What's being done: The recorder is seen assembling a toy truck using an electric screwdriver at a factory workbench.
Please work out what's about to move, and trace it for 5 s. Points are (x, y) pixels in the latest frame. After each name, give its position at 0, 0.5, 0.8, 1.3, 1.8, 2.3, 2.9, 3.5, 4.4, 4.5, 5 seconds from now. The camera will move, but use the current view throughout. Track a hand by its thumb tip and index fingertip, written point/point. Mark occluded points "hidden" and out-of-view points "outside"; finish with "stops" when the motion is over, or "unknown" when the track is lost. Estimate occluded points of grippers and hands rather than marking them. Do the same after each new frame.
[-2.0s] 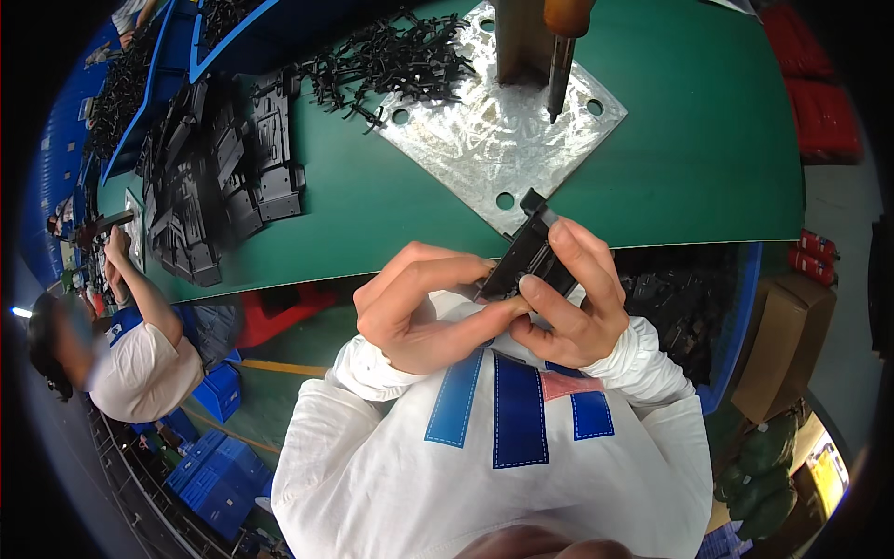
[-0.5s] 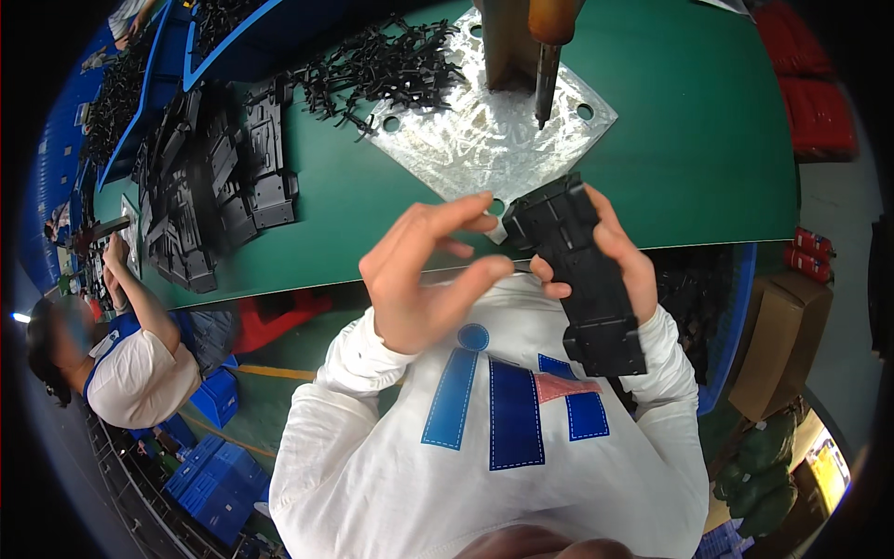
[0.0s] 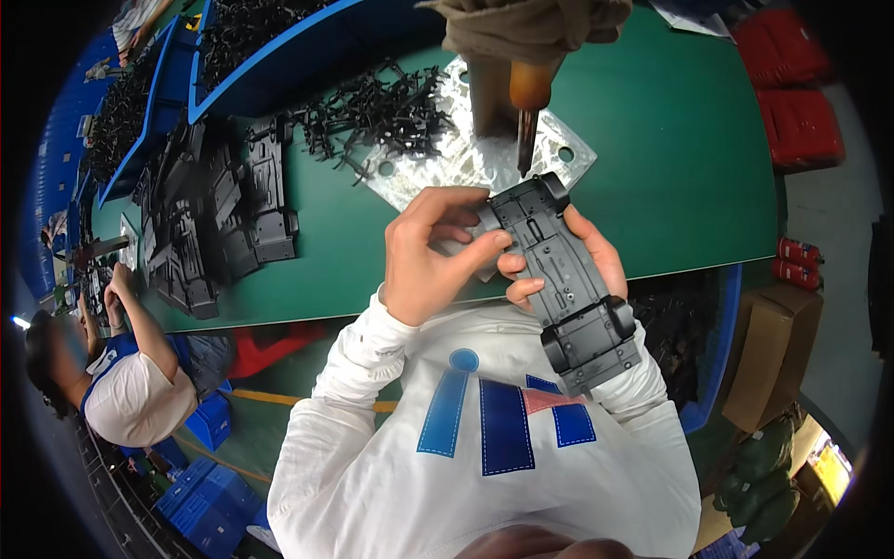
left hand: (498, 239)/(481, 195) (487, 234)/(461, 201) (489, 230)/(460, 195) (488, 228)/(460, 196) stops
right hand: (570, 205)/(513, 209) (559, 206)/(499, 206) (563, 202)/(502, 199) stops

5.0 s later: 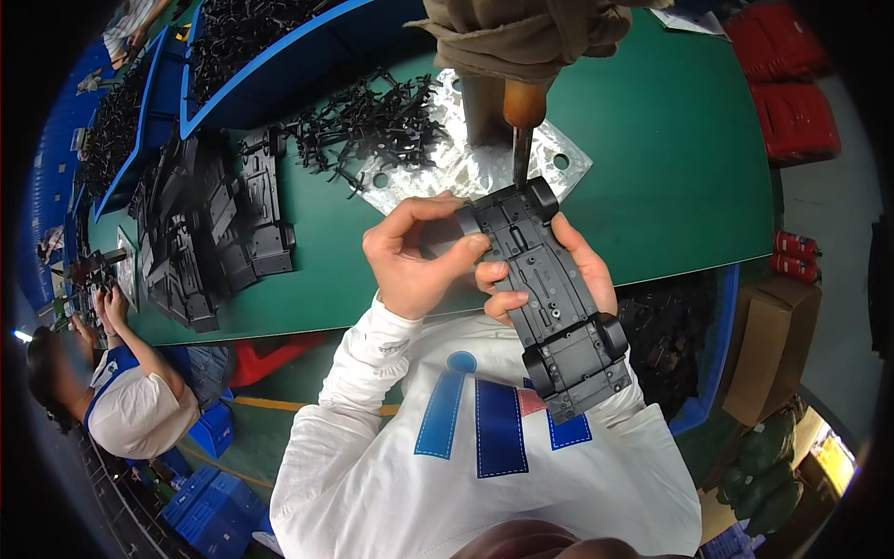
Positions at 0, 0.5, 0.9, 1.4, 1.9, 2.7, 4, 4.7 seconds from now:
black toy truck chassis: (546, 292) (559, 284) (566, 283) stops
left hand: (477, 238)/(453, 208) (490, 238)/(477, 200) (509, 234)/(496, 192) (506, 229)/(493, 190) stops

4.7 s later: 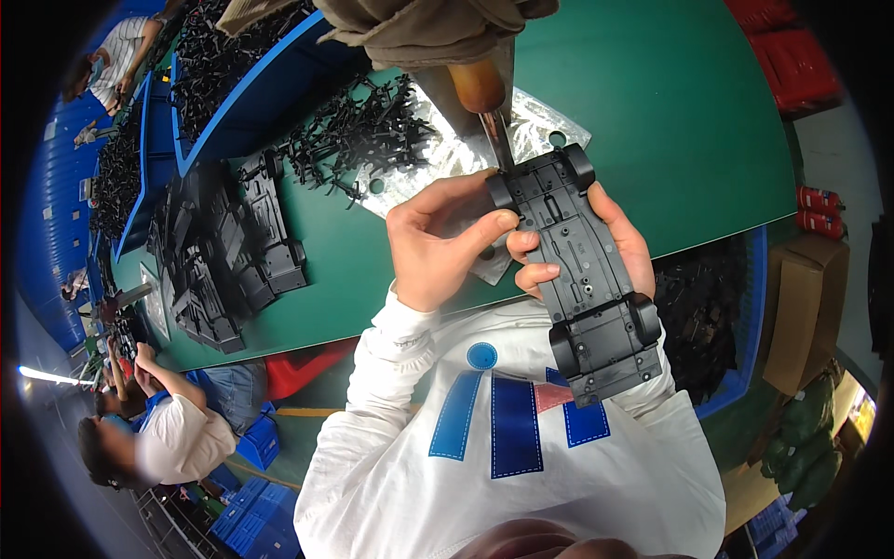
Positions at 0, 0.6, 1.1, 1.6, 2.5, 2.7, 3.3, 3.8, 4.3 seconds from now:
black toy truck chassis: (578, 264) (578, 265) (578, 266) (570, 265) (554, 271) (551, 267) (550, 252) (545, 243) (534, 247)
left hand: (507, 215)/(491, 180) (507, 214)/(492, 178) (508, 215)/(492, 180) (502, 221)/(480, 189) (483, 228)/(465, 187) (481, 225)/(464, 186) (481, 217)/(462, 176) (478, 208)/(458, 168) (461, 204)/(445, 170)

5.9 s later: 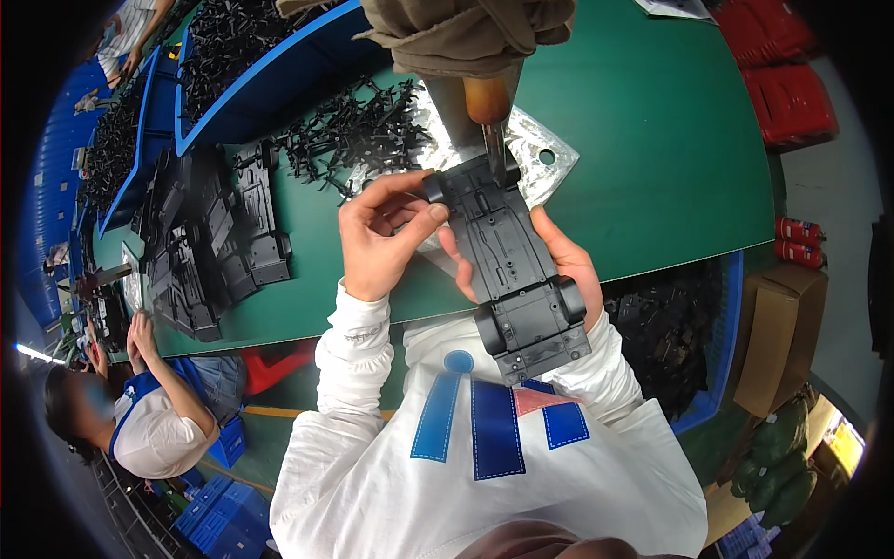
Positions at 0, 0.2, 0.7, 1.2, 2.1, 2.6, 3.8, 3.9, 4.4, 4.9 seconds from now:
black toy truck chassis: (508, 260) (508, 260) (508, 260) (509, 261) (508, 260) (508, 260) (545, 247) stops
left hand: (439, 213)/(429, 179) (438, 212)/(428, 178) (439, 212)/(428, 178) (440, 213)/(427, 178) (439, 214)/(427, 179) (439, 213)/(428, 178) (474, 201)/(462, 166) stops
right hand: (536, 207)/(465, 205) (535, 207)/(464, 204) (536, 207)/(464, 205) (536, 207)/(465, 206) (536, 207)/(464, 206) (537, 205)/(463, 208) (575, 198)/(506, 190) stops

